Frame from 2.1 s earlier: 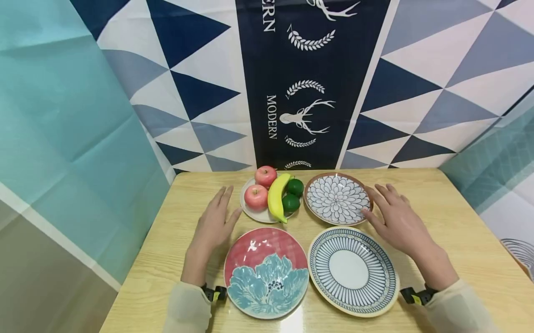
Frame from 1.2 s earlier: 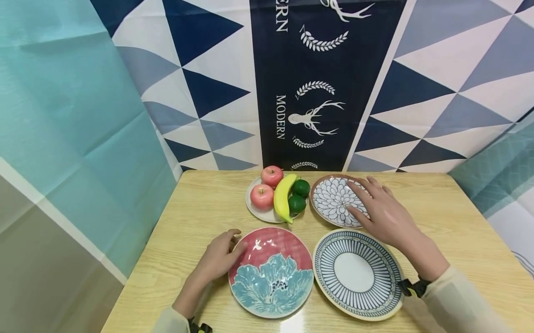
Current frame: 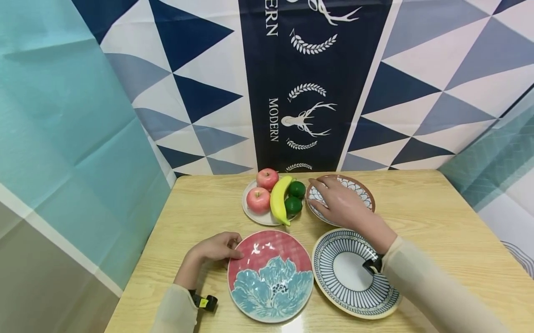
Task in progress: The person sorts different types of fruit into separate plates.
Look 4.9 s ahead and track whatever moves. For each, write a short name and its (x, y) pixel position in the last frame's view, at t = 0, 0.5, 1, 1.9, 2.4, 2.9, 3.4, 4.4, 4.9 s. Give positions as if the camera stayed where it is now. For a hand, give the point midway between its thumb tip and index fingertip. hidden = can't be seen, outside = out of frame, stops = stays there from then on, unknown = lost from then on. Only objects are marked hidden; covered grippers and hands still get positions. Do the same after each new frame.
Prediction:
yellow banana: (278, 199) (278, 199) (278, 199) (275, 200) (275, 200) (277, 215) (273, 238) (258, 280) (256, 280)
right hand: (318, 191) (293, 190) (276, 194) (276, 202) (276, 197) (276, 213) (271, 243) (261, 296) (257, 299)

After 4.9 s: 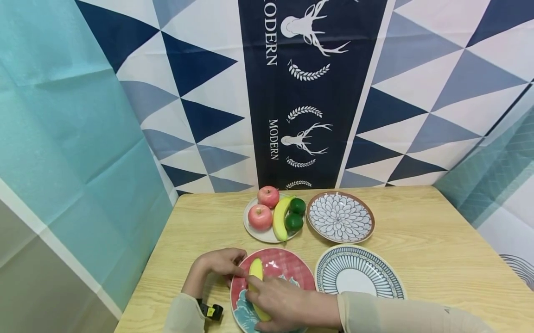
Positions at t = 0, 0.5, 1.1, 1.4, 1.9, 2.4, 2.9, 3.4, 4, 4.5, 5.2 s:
right hand: (260, 313) (258, 314) (271, 272) (285, 244) (297, 217) (295, 206) (290, 208) stops

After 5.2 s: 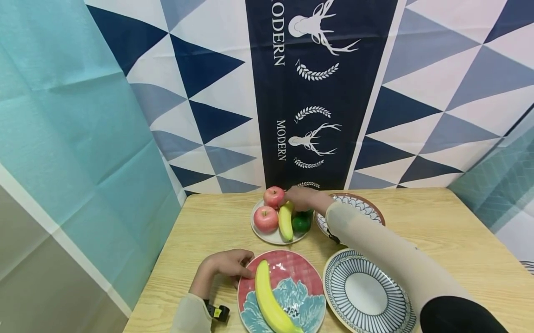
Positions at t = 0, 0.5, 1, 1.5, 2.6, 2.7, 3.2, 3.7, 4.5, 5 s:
yellow banana: (285, 219) (285, 214) (290, 215) (288, 228) (291, 275) (292, 278) (292, 291) (292, 299) (290, 294) (290, 294)
right hand: (297, 213) (296, 204) (299, 205) (296, 217) (296, 259) (296, 262) (295, 274) (296, 280) (293, 274) (312, 244)

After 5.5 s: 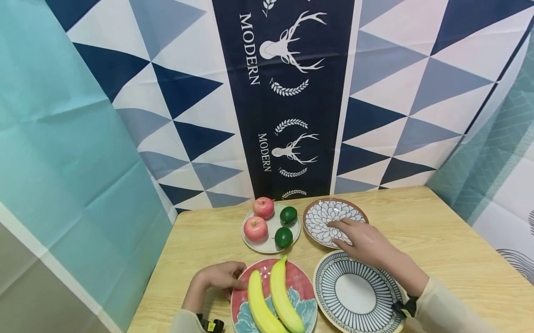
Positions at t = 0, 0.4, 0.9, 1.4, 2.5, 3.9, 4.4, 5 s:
left hand: (257, 285) (258, 286) (259, 286) (258, 285) (258, 264) (303, 234) (302, 237) (309, 236)
right hand: (339, 233) (360, 240) (373, 254) (377, 261) stops

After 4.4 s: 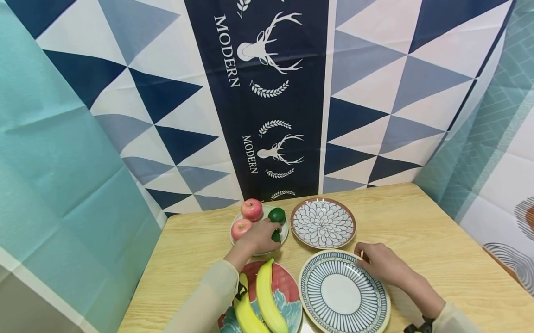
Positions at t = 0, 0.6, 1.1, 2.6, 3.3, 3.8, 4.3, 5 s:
dark green avocado: (275, 237) (280, 235) (304, 247) (358, 297) (365, 308) stops
left hand: (289, 238) (295, 237) (321, 252) (379, 304) (371, 279) (317, 224) (300, 208) (297, 214)

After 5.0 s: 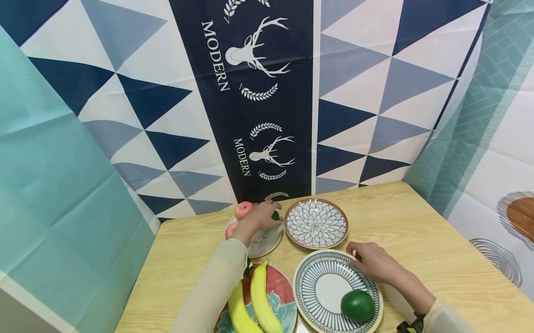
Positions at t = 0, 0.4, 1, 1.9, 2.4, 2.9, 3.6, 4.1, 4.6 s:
dark green avocado: (274, 216) (273, 216) (273, 215) (290, 215) (299, 230) (315, 251) (328, 276) (328, 281) (329, 283)
left hand: (290, 215) (287, 217) (286, 215) (305, 215) (315, 231) (331, 253) (344, 283) (344, 286) (343, 281)

